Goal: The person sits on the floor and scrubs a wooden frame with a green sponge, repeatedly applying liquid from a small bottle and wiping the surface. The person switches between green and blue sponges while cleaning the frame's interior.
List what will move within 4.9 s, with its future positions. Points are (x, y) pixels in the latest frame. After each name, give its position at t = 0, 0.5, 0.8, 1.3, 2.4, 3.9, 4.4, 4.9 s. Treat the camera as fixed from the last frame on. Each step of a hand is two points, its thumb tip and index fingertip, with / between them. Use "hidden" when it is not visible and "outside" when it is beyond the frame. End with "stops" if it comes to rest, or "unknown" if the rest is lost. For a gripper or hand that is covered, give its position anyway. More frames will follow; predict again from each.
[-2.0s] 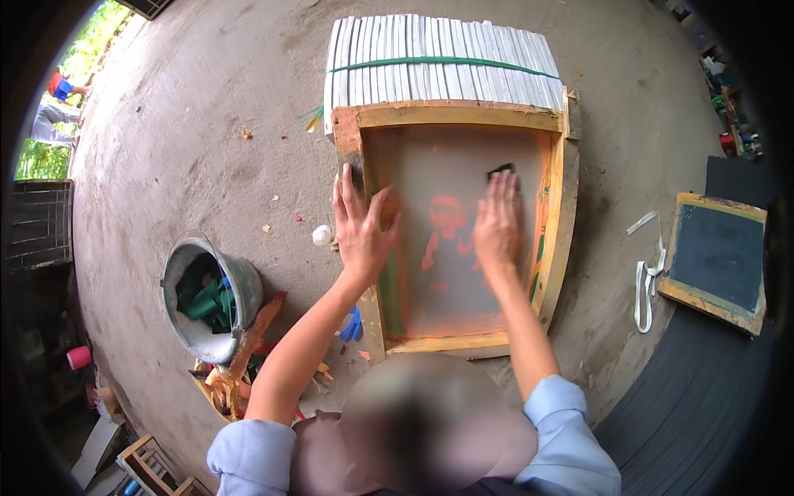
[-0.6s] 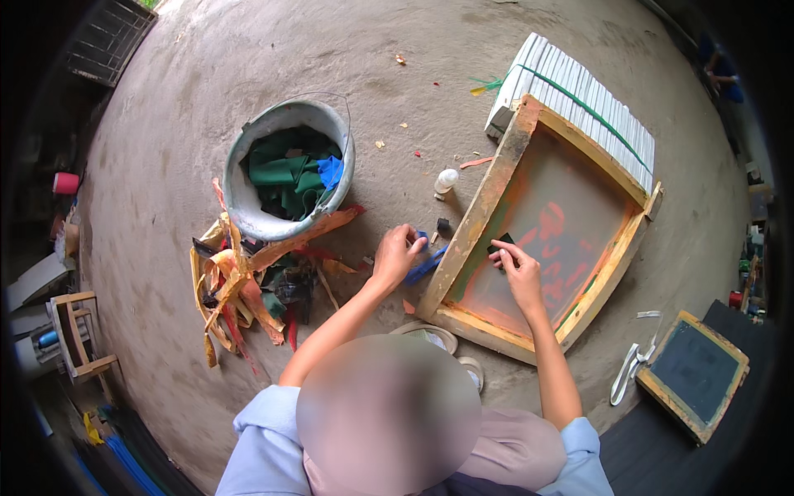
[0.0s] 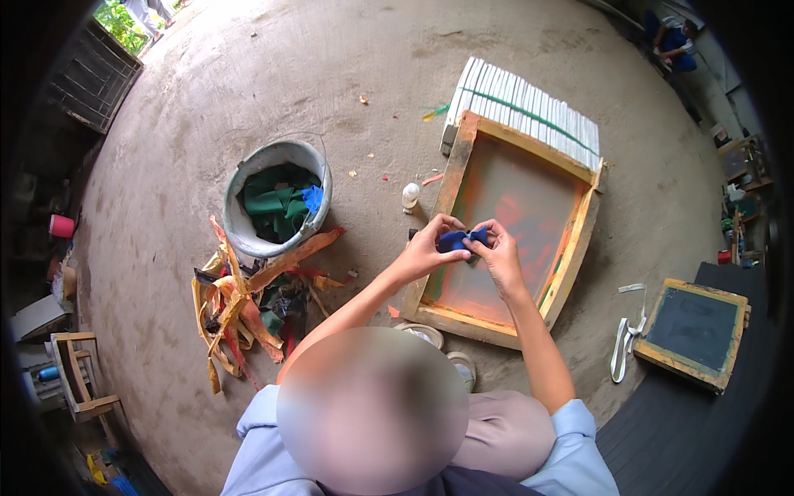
blue sponge cloth: (460, 241) (591, 217) (546, 217) (522, 201) (568, 197) (478, 188) (504, 200) (481, 224)
left hand: (462, 243)/(459, 232) (458, 208)/(450, 207) (470, 193)/(472, 184) (471, 199)/(470, 186) (462, 193)/(464, 186) (449, 196)/(464, 186) (447, 195)/(460, 184) (454, 209)/(462, 196)
right hand: (466, 238)/(470, 233) (586, 212)/(594, 211) (536, 225)/(546, 218) (490, 226)/(498, 206) (549, 201)/(569, 196) (459, 212)/(466, 190) (493, 226)/(500, 205) (474, 250)/(471, 233)

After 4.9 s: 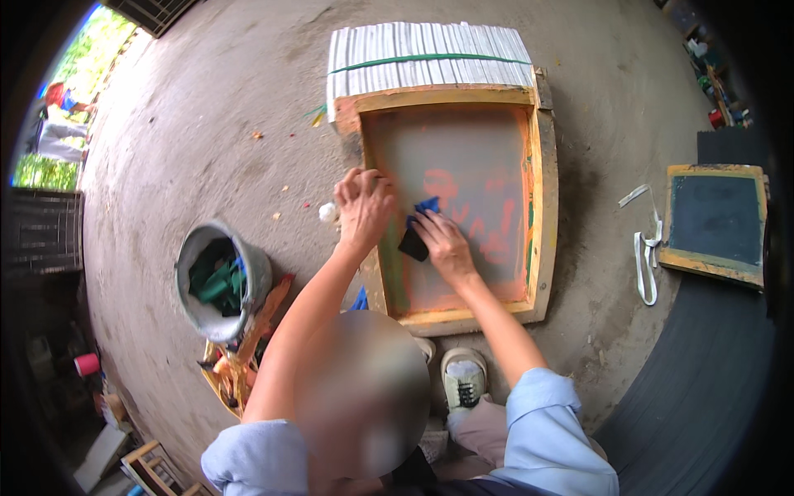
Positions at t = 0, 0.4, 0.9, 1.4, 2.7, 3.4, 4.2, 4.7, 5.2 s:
dark green sponge cloth: (414, 244) (414, 244) (414, 244) (431, 237) (447, 248) (448, 251) (430, 239) (434, 289) (434, 239)
blue sponge cloth: (426, 208) (439, 220) (342, 323) (381, 287) hidden (372, 288) (372, 288) hidden hidden
small white plastic bottle: (329, 213) (329, 213) (329, 213) (329, 213) (416, 258) (340, 246) (334, 254) stops
left hand: (393, 203)/(394, 185) (384, 251)/(378, 212) (363, 275)/(359, 255) (394, 282)/(387, 261) (420, 272)/(412, 249) (362, 248)/(347, 231) (377, 264)/(374, 251) (397, 262)/(402, 248) (395, 262)/(397, 248)
right hand: (435, 236)/(423, 219) (451, 196)/(449, 181) (423, 235)/(424, 225) (426, 252)/(437, 240) (450, 249)/(449, 236) (453, 251)/(452, 239) (444, 254)/(426, 241) (453, 284)/(429, 277) (443, 272)/(423, 259)

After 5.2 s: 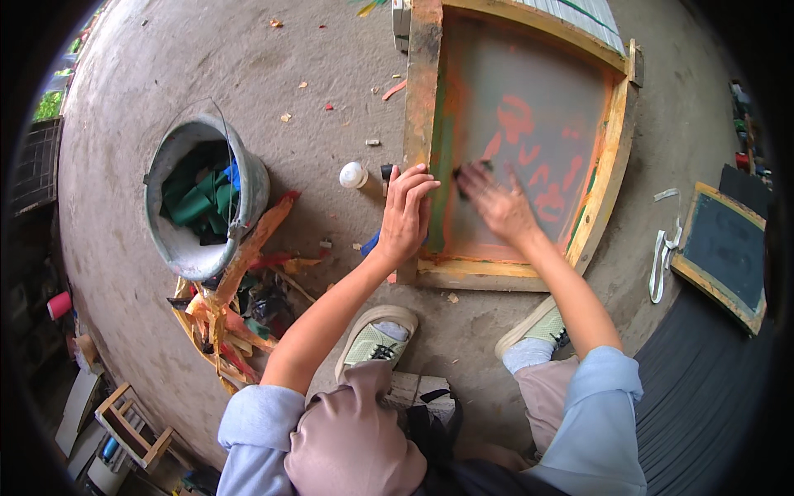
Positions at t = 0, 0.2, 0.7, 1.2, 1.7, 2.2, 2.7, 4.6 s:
dark green sponge cloth: (471, 179) (466, 213) (472, 236) (465, 213) (460, 205) (462, 221) (457, 236) (541, 247)
left hand: (427, 197)/(437, 181) (425, 193)/(434, 180) (426, 192)/(434, 180) (423, 194)/(432, 182) (425, 195)/(433, 183) (424, 195)/(432, 181) (420, 194)/(431, 182) (414, 193)/(423, 189)
right hand: (474, 218)/(455, 199) (481, 223)/(463, 207) (487, 239)/(467, 225) (477, 220)/(454, 206) (473, 213)/(452, 196) (463, 244)/(454, 217) (452, 248)/(450, 235) (535, 243)/(527, 239)

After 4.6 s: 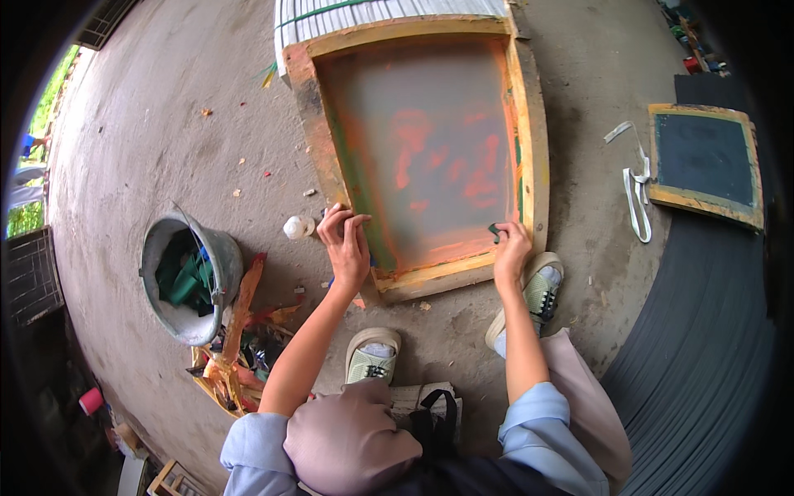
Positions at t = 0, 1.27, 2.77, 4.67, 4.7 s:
dark green sponge cloth: (495, 232) (492, 219) (488, 250) (363, 261) (364, 260)
blue sponge cloth: hidden hidden (356, 323) (400, 194) (408, 215)
left hand: (354, 225)/(360, 219) (356, 224)/(361, 218) (486, 265)/(492, 222) (371, 252)/(352, 238) (372, 252)/(352, 239)
right hand: (488, 230)/(480, 229) (479, 221)/(472, 218) (515, 249)/(510, 228) (414, 200)/(391, 179) (425, 222)/(400, 205)

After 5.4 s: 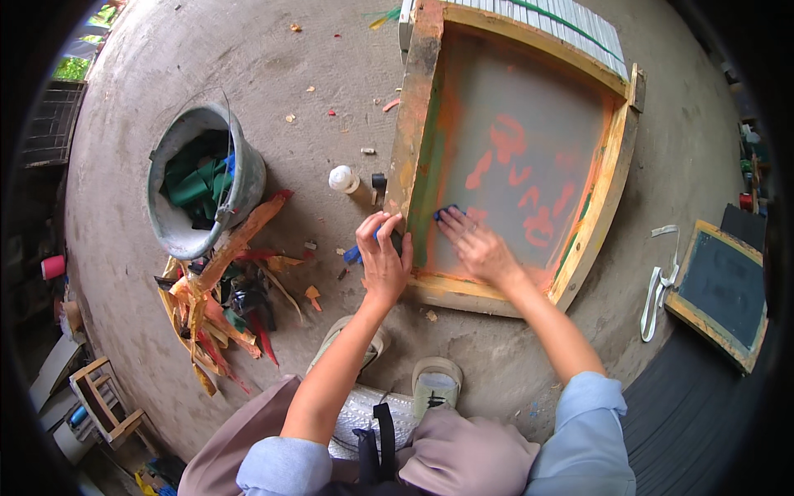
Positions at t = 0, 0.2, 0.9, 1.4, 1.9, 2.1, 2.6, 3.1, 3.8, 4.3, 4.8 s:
blue sponge cloth: (447, 213) (505, 95) (462, 209) (432, 231) (522, 251) (509, 254) (534, 263) (530, 270) (551, 236) (586, 142) (563, 160)
right hand: (458, 238)/(444, 215) (496, 150)/(489, 118) (478, 235)/(462, 213) (454, 258)/(433, 238) (515, 270)/(514, 254) (500, 261)/(499, 254) (528, 268)/(522, 261) (530, 274)/(527, 269) (549, 240)/(543, 234) (580, 153)/(576, 145) (567, 172)/(565, 163)

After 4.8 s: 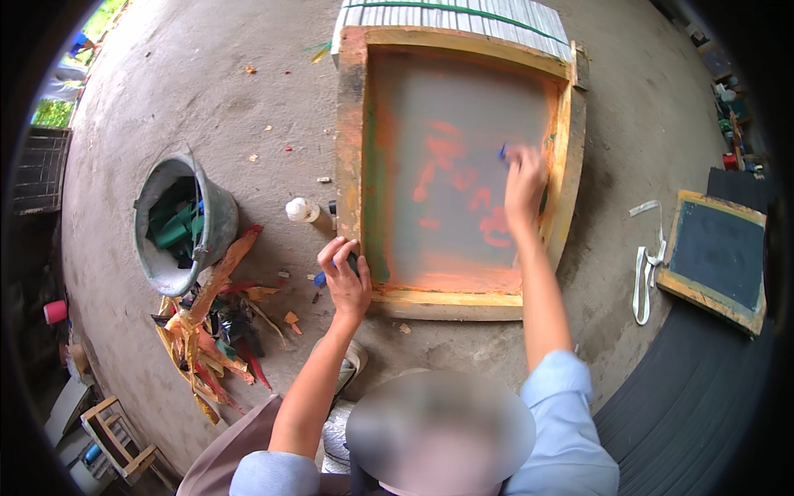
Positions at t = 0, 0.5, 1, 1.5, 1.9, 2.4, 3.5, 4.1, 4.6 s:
dark green sponge cloth: (352, 263) (354, 258) (370, 242) (392, 218) (473, 234) (504, 254) (445, 233) (480, 258) (469, 259)
blue sponge cloth: (506, 154) (401, 271) (365, 287) (365, 287) (365, 287) (365, 287) (365, 287) hidden hidden
small white plastic bottle: (303, 211) (303, 211) (303, 211) (295, 213) (422, 241) (486, 258) (304, 251) stops
left hand: (361, 257)/(354, 240) (357, 267)/(344, 237) (352, 242)/(343, 222) (311, 215)/(292, 205) (424, 257)/(411, 229) (474, 270)/(475, 247) (327, 254)/(298, 242) (385, 265)/(375, 245) (387, 265)/(379, 244)
right hand: (517, 165)/(513, 157) (406, 270)/(404, 262) (368, 235)/(373, 222) (399, 215)/(402, 204) (480, 233)/(474, 225) (510, 255)/(504, 246) (452, 236)/(445, 224) (484, 292)/(457, 278) (473, 289)/(446, 275)

